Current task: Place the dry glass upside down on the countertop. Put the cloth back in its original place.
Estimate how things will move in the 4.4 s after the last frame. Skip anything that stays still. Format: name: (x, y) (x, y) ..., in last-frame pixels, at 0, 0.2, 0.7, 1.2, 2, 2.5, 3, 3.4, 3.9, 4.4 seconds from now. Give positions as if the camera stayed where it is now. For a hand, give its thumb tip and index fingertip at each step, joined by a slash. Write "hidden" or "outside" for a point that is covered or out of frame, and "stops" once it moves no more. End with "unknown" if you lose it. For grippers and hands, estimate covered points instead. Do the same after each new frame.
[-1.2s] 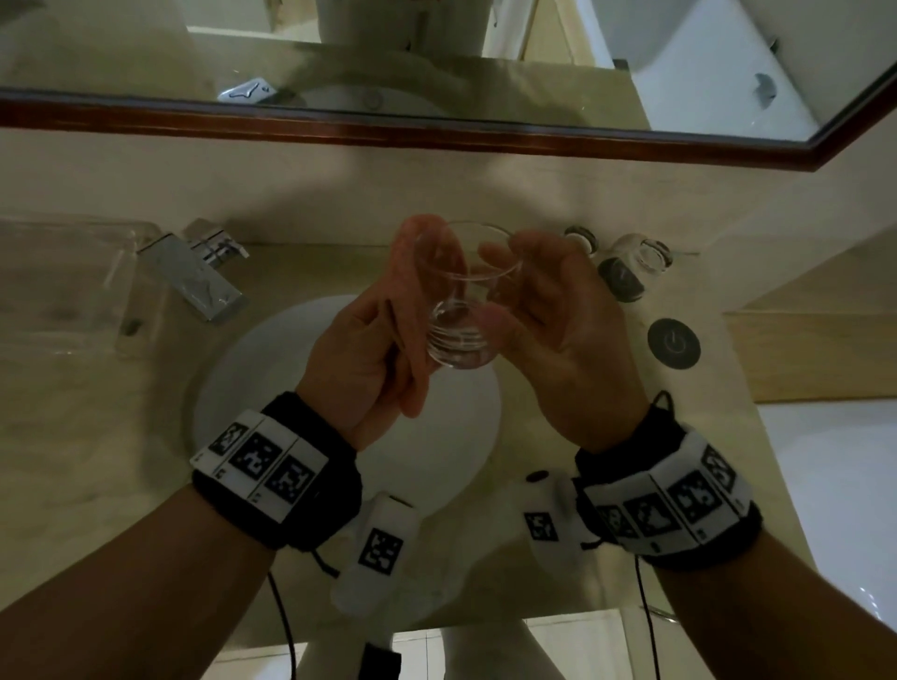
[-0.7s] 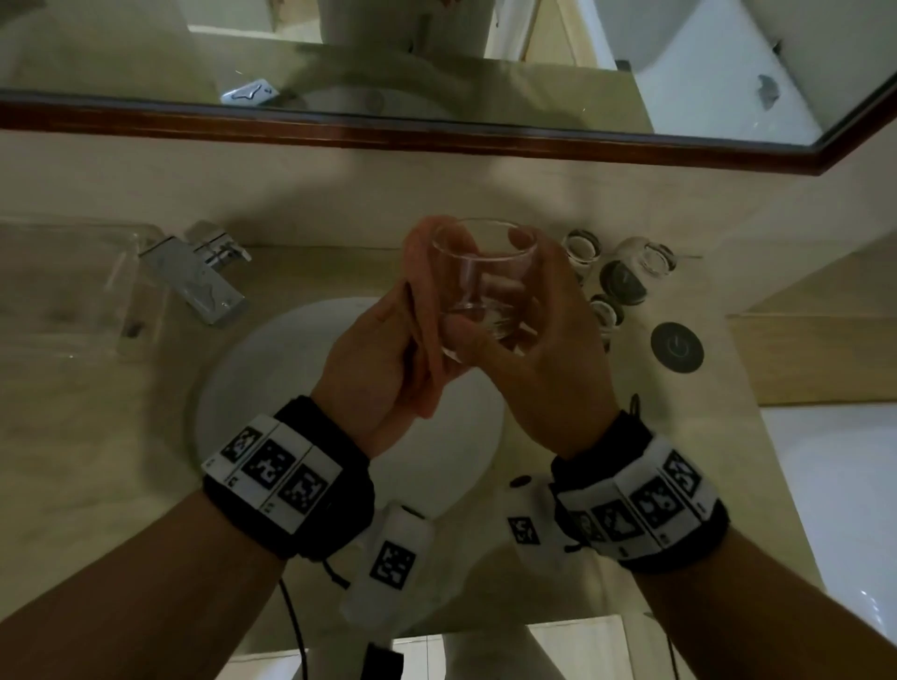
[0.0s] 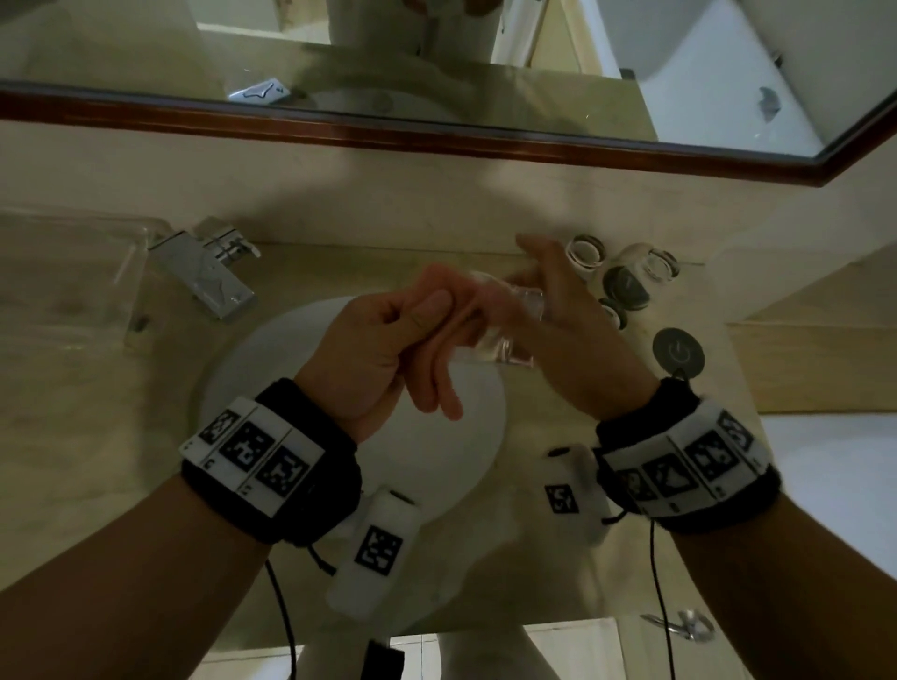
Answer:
clear drinking glass: (495, 322) (494, 313) (485, 310) (480, 315) (484, 321) (543, 325) (684, 364) (624, 362) (660, 354) (698, 347)
orange cloth: (437, 336) (434, 333) (446, 320) (453, 326) (452, 332) (445, 314) (608, 343) (632, 349) (651, 331) (410, 343)
left hand: (447, 296)/(473, 314) (430, 286)/(464, 311) (458, 302)/(458, 327) (442, 296)/(447, 342) (437, 293)/(447, 351) (413, 268)/(456, 285) (593, 304)/(618, 313) (637, 329)/(634, 325) (622, 315)/(655, 306) (401, 313)/(421, 300)
right hand: (468, 294)/(501, 252) (470, 317)/(484, 289) (460, 360)/(488, 281) (483, 351)/(498, 298) (478, 371)/(494, 296) (515, 367)/(564, 314) (721, 366)/(771, 341) (681, 355)/(708, 319) (709, 307)/(699, 287) (415, 323)/(417, 286)

